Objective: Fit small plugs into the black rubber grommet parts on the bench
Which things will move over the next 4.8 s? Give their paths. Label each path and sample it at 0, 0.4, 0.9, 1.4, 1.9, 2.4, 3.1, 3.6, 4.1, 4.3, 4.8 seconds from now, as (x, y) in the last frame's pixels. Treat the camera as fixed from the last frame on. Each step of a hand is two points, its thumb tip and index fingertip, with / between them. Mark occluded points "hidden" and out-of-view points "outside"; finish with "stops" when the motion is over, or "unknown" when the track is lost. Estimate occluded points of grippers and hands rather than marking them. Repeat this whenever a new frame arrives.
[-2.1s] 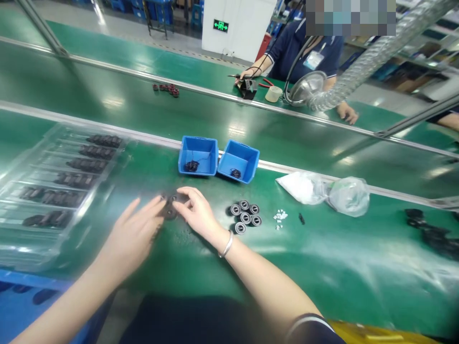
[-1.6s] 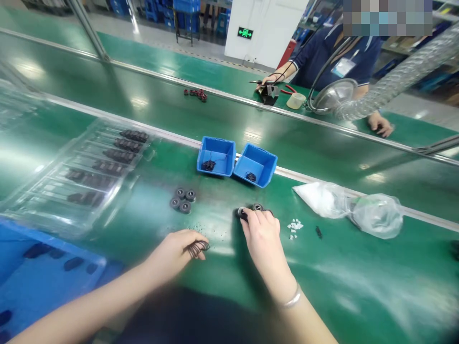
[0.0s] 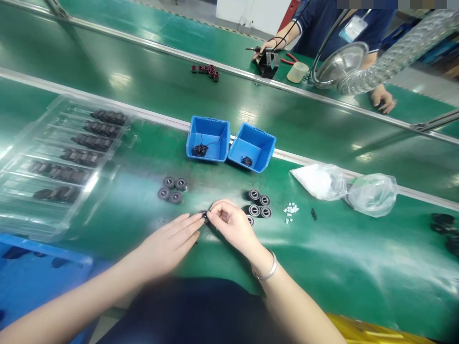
black round rubber grommet: (206, 217) (205, 219) (202, 219) (201, 222) (201, 221) (199, 219) (193, 189) stops
left hand: (190, 241)/(203, 235) (188, 247)/(201, 239) (188, 247)/(200, 240) (186, 251)/(201, 241) (185, 251)/(199, 241) (185, 249)/(195, 242) (192, 216)/(195, 210) (145, 218)/(161, 212) (152, 220)/(167, 212) stops
right hand: (209, 213)/(212, 218) (201, 213)/(201, 215) (209, 219)/(201, 210) (205, 218)/(194, 213) (203, 214)/(194, 214) (202, 215)/(195, 215) (207, 214)/(204, 204) (180, 231)/(168, 216) (174, 224)/(162, 210) (172, 221)/(163, 205) (173, 224)/(162, 209)

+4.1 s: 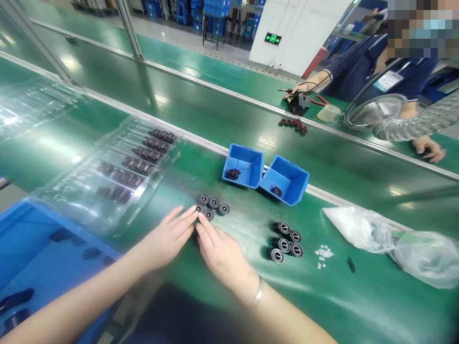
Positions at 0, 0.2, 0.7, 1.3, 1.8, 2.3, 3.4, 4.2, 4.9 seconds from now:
black round rubber grommet: (277, 255) (277, 255) (277, 255) (257, 257) (241, 249) (240, 248) (238, 243) stops
left hand: (184, 234)/(197, 229) (185, 234)/(197, 229) (185, 234)/(196, 231) (225, 258)/(230, 259) (231, 262)/(240, 262) (215, 251)/(225, 249) (222, 267)/(232, 263) (222, 274)/(233, 268) (225, 273)/(236, 269)
right hand: (204, 243)/(195, 226) (203, 240)/(197, 222) (206, 243)/(198, 226) (261, 274)/(259, 255) (245, 267)/(243, 269) (247, 245)/(248, 254) (237, 238)/(237, 239) (249, 247)/(235, 235) (246, 238)/(233, 236)

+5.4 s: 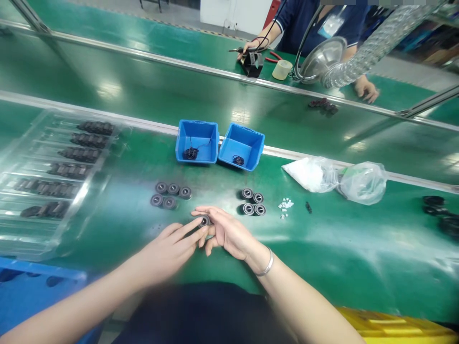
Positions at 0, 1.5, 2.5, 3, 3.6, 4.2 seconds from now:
black round rubber grommet: (205, 221) (183, 206) (183, 203) (177, 205) stops
black round rubber grommet: (247, 208) (247, 208) (247, 208) (247, 208) (249, 210) (211, 226)
left hand: (191, 251)/(201, 244) (173, 234)/(185, 229) (171, 219)/(182, 218) (166, 239)/(179, 236) (155, 234)/(168, 228) (194, 243)/(193, 251)
right hand: (210, 210)/(198, 211) (194, 198)/(196, 184) (185, 194)/(183, 185) (185, 193)/(183, 182) (253, 224)/(247, 212) (219, 236)/(214, 231)

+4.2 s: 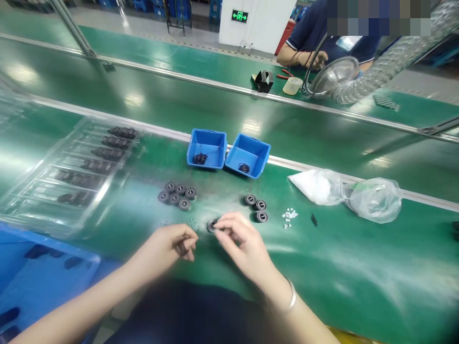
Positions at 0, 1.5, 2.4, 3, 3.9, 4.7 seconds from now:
bunch of thin black rubber rings: (184, 248) (191, 236) hidden hidden hidden hidden
left hand: (196, 239)/(194, 248) (198, 234)/(209, 229) (197, 247)/(211, 245) (197, 248)/(210, 247) (199, 250)/(207, 249) (198, 253)/(206, 250)
right hand: (220, 235)/(215, 229) (210, 230)/(211, 234) (217, 223)/(221, 230) (208, 220)/(208, 222) (211, 219)/(204, 219) (211, 218)/(207, 216)

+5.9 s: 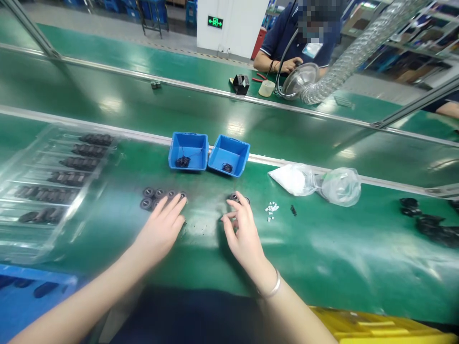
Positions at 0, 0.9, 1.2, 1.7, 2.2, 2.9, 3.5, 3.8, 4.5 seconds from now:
black round rubber grommet: (233, 199) (192, 228) (191, 232) (193, 231) (192, 231) (194, 230) stops
bunch of thin black rubber rings: hidden (176, 242) (167, 236) hidden hidden hidden hidden hidden hidden
left hand: (175, 223)/(182, 224) (180, 238)/(190, 232) (165, 235)/(176, 230) (177, 256)/(191, 250) (181, 257)/(193, 250) (182, 261)/(190, 257) stops
right hand: (228, 219)/(226, 204) (190, 236)/(193, 240) (195, 228)/(200, 235) (196, 227)/(200, 232) (189, 225)/(192, 226) (199, 224)/(190, 223) (195, 220)/(187, 225) (202, 225)/(193, 220) (198, 219)/(192, 219)

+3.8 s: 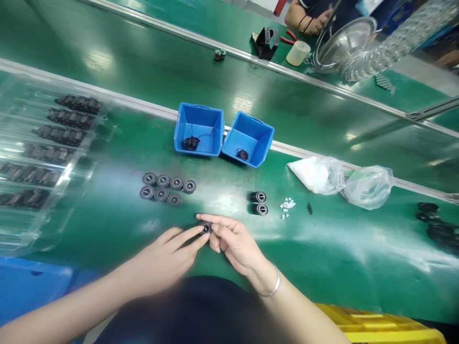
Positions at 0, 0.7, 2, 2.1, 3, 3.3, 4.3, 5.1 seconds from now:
black round rubber grommet: (207, 227) (205, 227) (208, 228) (207, 227) (206, 228) (207, 226) (207, 227) (187, 198)
left hand: (190, 258)/(194, 256) (190, 260)/(196, 255) (192, 258)/(201, 253) (193, 259)/(197, 257) (188, 260)/(200, 250) (189, 259)/(202, 248) (189, 257)/(202, 246) (176, 230)/(187, 224)

